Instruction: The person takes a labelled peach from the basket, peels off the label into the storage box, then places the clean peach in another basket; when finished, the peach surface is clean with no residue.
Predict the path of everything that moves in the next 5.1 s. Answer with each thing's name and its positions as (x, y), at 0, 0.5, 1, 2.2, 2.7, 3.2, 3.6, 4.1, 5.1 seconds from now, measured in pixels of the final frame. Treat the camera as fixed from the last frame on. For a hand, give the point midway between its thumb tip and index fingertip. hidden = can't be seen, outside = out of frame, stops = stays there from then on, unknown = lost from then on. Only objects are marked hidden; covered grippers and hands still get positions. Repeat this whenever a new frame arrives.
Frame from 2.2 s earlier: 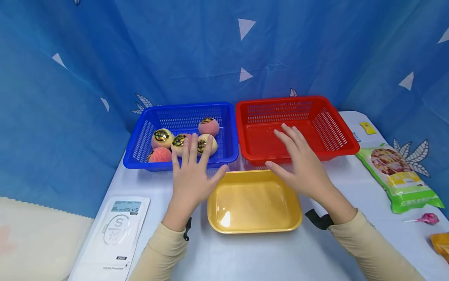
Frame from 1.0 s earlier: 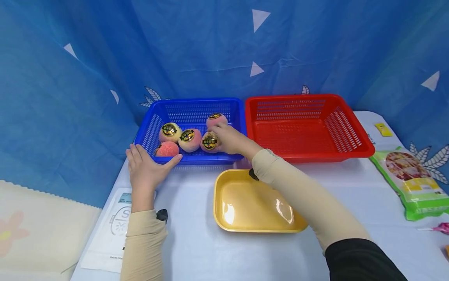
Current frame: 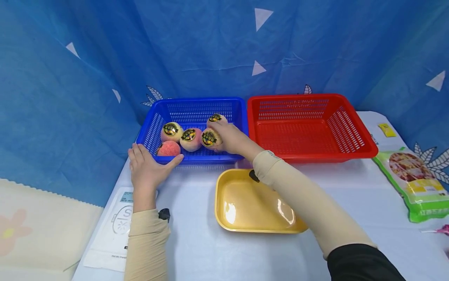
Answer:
yellow-pink peach: (213, 139) (218, 132) (230, 135) (266, 143) (272, 148) (275, 150) stops
black and gold sticker label: (209, 138) (214, 131) (225, 133) (264, 142) (270, 148) (272, 149) (273, 151) stops
right hand: (208, 138) (213, 132) (224, 133) (262, 143) (268, 149) (270, 150) stops

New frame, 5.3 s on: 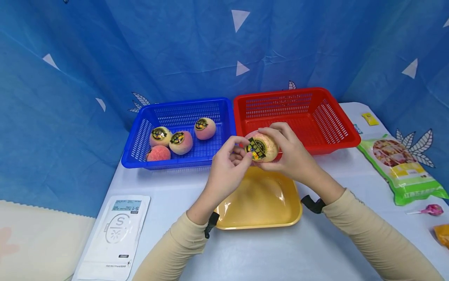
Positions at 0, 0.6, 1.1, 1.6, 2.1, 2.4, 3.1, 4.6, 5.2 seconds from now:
yellow-pink peach: (262, 147) (264, 146) (271, 146) (289, 143) (298, 145) (300, 147) (302, 151) (303, 146) (308, 125)
black and gold sticker label: (256, 149) (258, 150) (261, 149) (272, 163) (275, 182) (271, 181) (258, 189) (274, 207) (274, 207)
left hand: (252, 150) (253, 150) (256, 149) (268, 163) (273, 181) (268, 181) (254, 191) (266, 181) (247, 145)
right hand: (258, 148) (260, 148) (268, 147) (287, 143) (295, 146) (297, 148) (300, 152) (302, 147) (308, 124)

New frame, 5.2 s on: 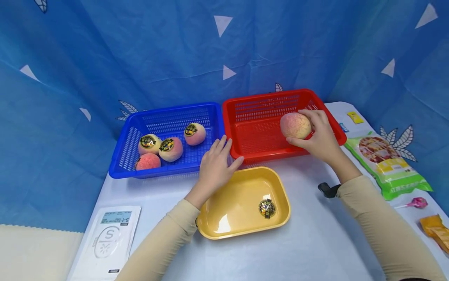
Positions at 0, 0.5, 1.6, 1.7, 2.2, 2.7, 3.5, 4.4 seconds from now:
right hand: (295, 125) (291, 122) (253, 119) (240, 121) (188, 136) (169, 143) (169, 148) (168, 148)

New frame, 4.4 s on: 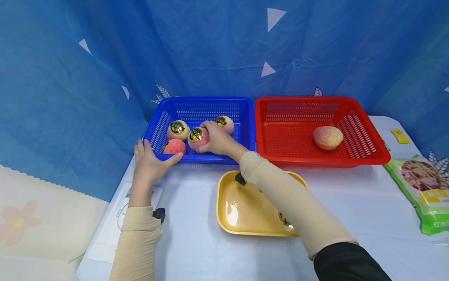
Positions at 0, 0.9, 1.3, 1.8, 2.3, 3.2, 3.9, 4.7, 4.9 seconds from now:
yellow-pink peach: (200, 139) (226, 137) (237, 141) (250, 149) (262, 156) (277, 166) (291, 168) (304, 173) (307, 172)
black and gold sticker label: (196, 134) (222, 136) (234, 141) (247, 149) (257, 158) (269, 166) (273, 185) (280, 214) (280, 215)
left hand: (159, 146) (191, 138) (226, 145) (240, 152) (251, 159) (265, 165) (270, 183) (276, 210) (274, 201)
right hand: (196, 139) (223, 136) (235, 141) (248, 150) (259, 158) (273, 167) (290, 171) (303, 175) (307, 173)

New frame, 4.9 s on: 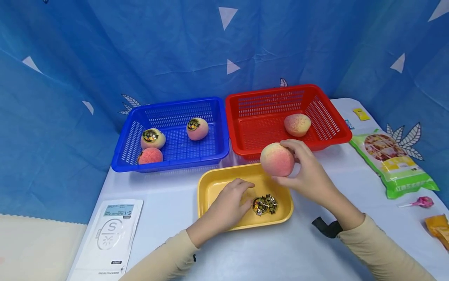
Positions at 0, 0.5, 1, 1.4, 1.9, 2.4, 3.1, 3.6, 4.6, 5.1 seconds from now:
yellow-pink peach: (277, 160) (285, 146) (278, 126) (269, 118) (266, 119) stops
black and gold sticker label: (193, 124) (193, 124) (193, 124) (193, 124) (193, 124) (193, 124) (193, 124) (193, 124) (188, 130) (189, 135)
left hand: (253, 193) (226, 150) (236, 142) (236, 143) unknown
right hand: (279, 161) (287, 146) (278, 124) (269, 115) (267, 117) (263, 114) (208, 123) (192, 124) (190, 130) (191, 135)

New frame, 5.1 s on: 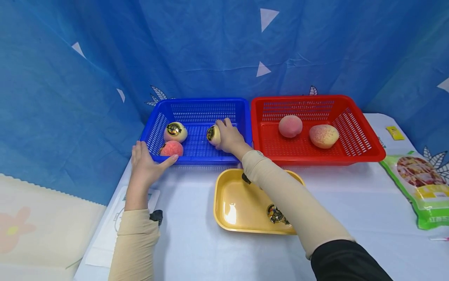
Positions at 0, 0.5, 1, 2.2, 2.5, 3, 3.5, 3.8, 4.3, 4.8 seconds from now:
yellow-pink peach: (216, 135) (212, 131) (224, 129) (249, 149) (252, 151) (257, 152) (265, 154) (273, 155) (287, 155) (295, 155)
black and gold sticker label: (210, 133) (206, 127) (217, 126) (243, 148) (245, 151) (250, 155) (256, 160) (265, 164) (275, 181) (281, 208)
right hand: (213, 133) (207, 130) (219, 129) (245, 149) (247, 152) (252, 154) (262, 155) (271, 156) (288, 158) (295, 158)

